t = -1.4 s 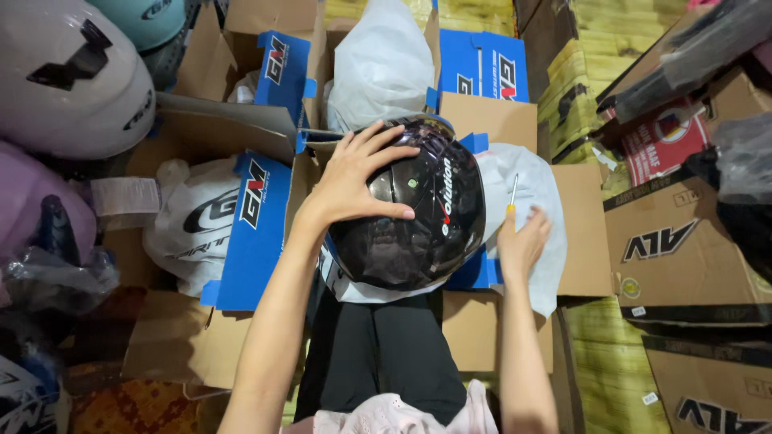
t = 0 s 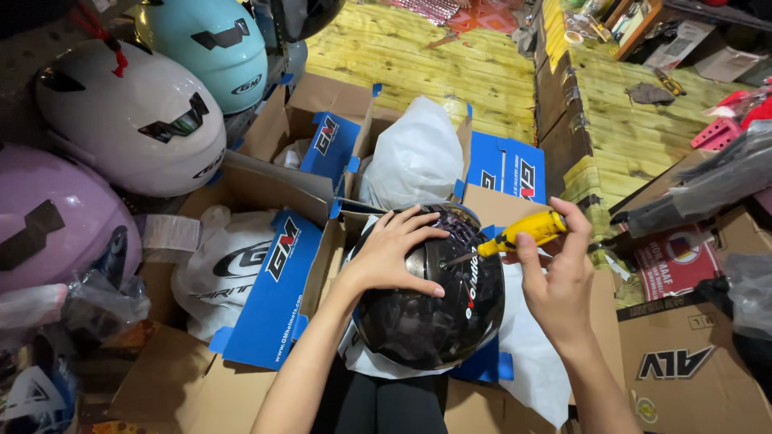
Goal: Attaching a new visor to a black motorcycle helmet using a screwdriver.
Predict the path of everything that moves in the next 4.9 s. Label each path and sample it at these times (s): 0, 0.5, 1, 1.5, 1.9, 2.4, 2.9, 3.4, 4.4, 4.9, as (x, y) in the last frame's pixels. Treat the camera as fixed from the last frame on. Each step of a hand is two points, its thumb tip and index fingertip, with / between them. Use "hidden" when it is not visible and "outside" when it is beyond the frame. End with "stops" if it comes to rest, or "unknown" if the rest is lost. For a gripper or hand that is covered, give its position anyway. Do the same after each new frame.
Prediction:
black motorcycle helmet: (428, 289) (428, 291) (425, 276) (434, 263) (436, 264) (432, 267) (428, 274) (435, 280) (439, 270) (437, 273)
yellow-handled screwdriver: (516, 235) (494, 224) (484, 231) (489, 212) (489, 229) (485, 229) (475, 222) (486, 226) stops
right hand: (530, 243)/(560, 207) (484, 235)/(509, 201) (503, 170)/(498, 212) (513, 163)/(497, 162) (497, 188)/(481, 193) (513, 163)/(500, 188) (492, 172)/(500, 167) (499, 185)/(485, 193) (483, 218)/(487, 212) (476, 197)/(491, 212)

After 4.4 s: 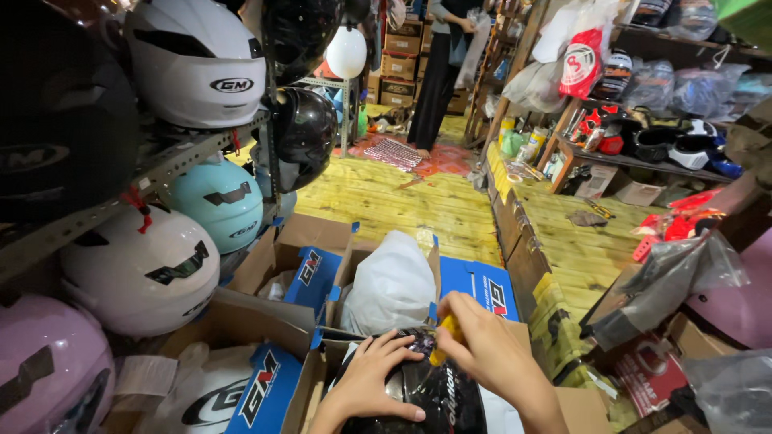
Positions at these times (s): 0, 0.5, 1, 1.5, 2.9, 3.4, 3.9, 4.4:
black motorcycle helmet: (413, 392) (412, 396) (410, 399) (410, 403) (413, 402) (412, 411) stops
yellow-handled screwdriver: (442, 342) (443, 346) (449, 347) (453, 347) (451, 351) (452, 359) (459, 352) (450, 355)
right hand: (441, 336)/(445, 331) (433, 319)/(448, 331) (458, 357)/(457, 342) (445, 323)/(480, 329) (447, 330)/(468, 334) (456, 360)/(464, 358) (461, 347)/(462, 335) (442, 317)/(432, 331)

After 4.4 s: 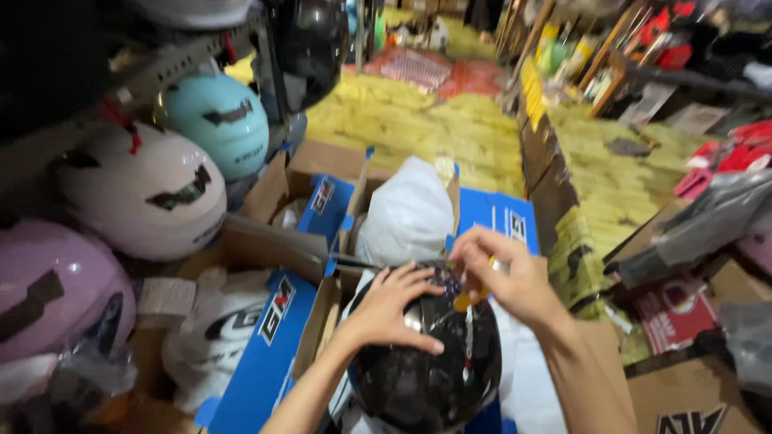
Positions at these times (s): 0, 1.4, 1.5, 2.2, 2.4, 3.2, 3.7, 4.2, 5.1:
black motorcycle helmet: (425, 346) (424, 340) (424, 341) (427, 331) (425, 330) (425, 343) stops
left hand: (442, 361)/(444, 300) (441, 348)/(442, 299) (442, 350)/(443, 300) (449, 352)/(446, 299) (449, 351)/(446, 298) (449, 349)/(452, 300) (450, 344)/(442, 326) (451, 343)/(449, 325) (450, 337)/(448, 323)
right hand: (464, 251)/(451, 266) (476, 266)/(452, 220) (469, 250)/(459, 234) (460, 271)/(460, 271) (463, 258)/(449, 255) (468, 282)/(478, 269) (480, 242)/(491, 282) (455, 264)/(486, 269) (474, 261)/(488, 254)

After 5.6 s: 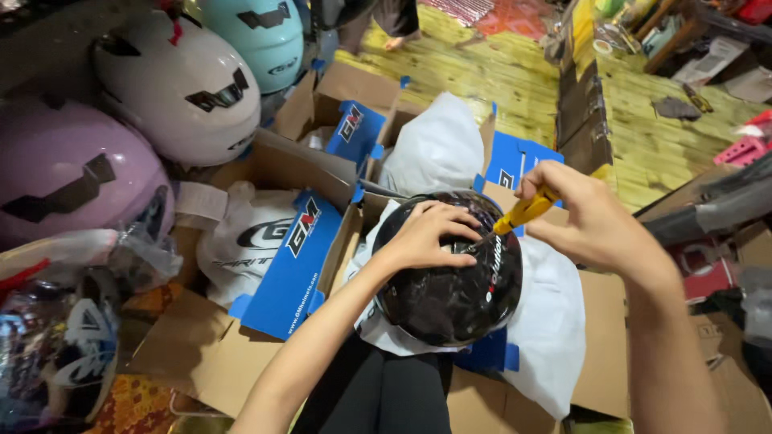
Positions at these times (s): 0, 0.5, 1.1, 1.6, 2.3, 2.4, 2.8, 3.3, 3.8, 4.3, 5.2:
yellow-handled screwdriver: (519, 213) (512, 214) (531, 221) (520, 252) (497, 269) (495, 278) (491, 270) (502, 299) (511, 305) (571, 353) hidden
black visor side cover plate: hidden hidden hidden hidden (477, 241) (477, 245) (470, 237) (475, 225) (486, 235) (557, 299) (552, 296)
left hand: (476, 269)/(481, 250) (473, 272)/(475, 254) (469, 266)/(478, 253) (477, 262)/(479, 253) (472, 249)/(474, 244) (470, 250)/(473, 247) (466, 253)/(469, 246) (474, 247)/(476, 235) (473, 239)/(472, 211) (475, 257)/(477, 237) (465, 225)/(475, 216)
right hand: (529, 227)/(530, 212) (525, 173)/(554, 194) (553, 244)/(546, 207) (478, 272)/(499, 216) (461, 286)/(489, 221) (460, 287)/(489, 223) (452, 281)/(483, 227) (478, 250)/(476, 230) (496, 251)/(488, 239) (558, 302)/(560, 306) (474, 291)/(510, 245)

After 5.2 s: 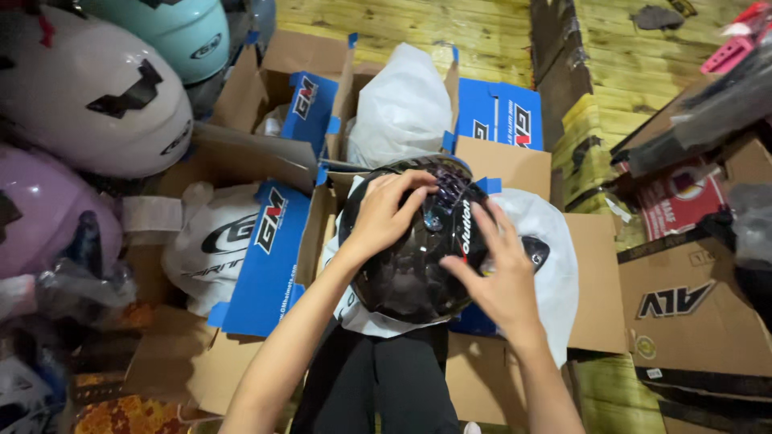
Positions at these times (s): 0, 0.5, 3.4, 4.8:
black motorcycle helmet: (414, 241) (407, 222) (402, 210) (390, 227)
left hand: (426, 196)/(436, 184) (455, 321)/(500, 278) (436, 191)/(427, 158) (444, 244)/(423, 197)
right hand: (444, 266)/(476, 211) (421, 274)/(442, 220) unknown

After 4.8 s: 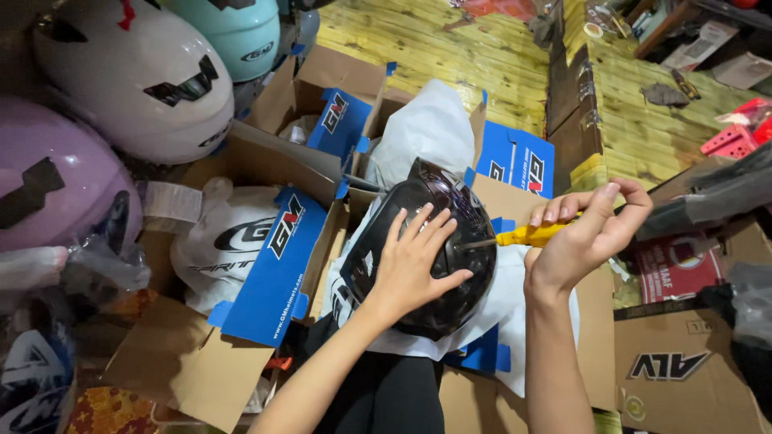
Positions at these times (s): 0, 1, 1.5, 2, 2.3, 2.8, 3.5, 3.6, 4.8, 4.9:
yellow-handled screwdriver: (526, 235) (500, 238) (493, 214) (483, 222) (496, 214) stops
left hand: (471, 278)/(456, 229) (406, 217)/(396, 242) (419, 233)/(412, 190) (467, 279)/(459, 229) (468, 279)/(458, 231) (482, 276)/(450, 234) (478, 278)/(451, 232) (476, 281)/(451, 232) stops
right hand: (618, 194)/(611, 195) (561, 190)/(533, 220) (540, 156)/(519, 191) (504, 175)/(504, 217) (508, 188)/(499, 199) (493, 202)/(527, 211) (495, 179)/(524, 190) (493, 184)/(536, 194) (499, 177)/(527, 173) (501, 184)/(527, 169)

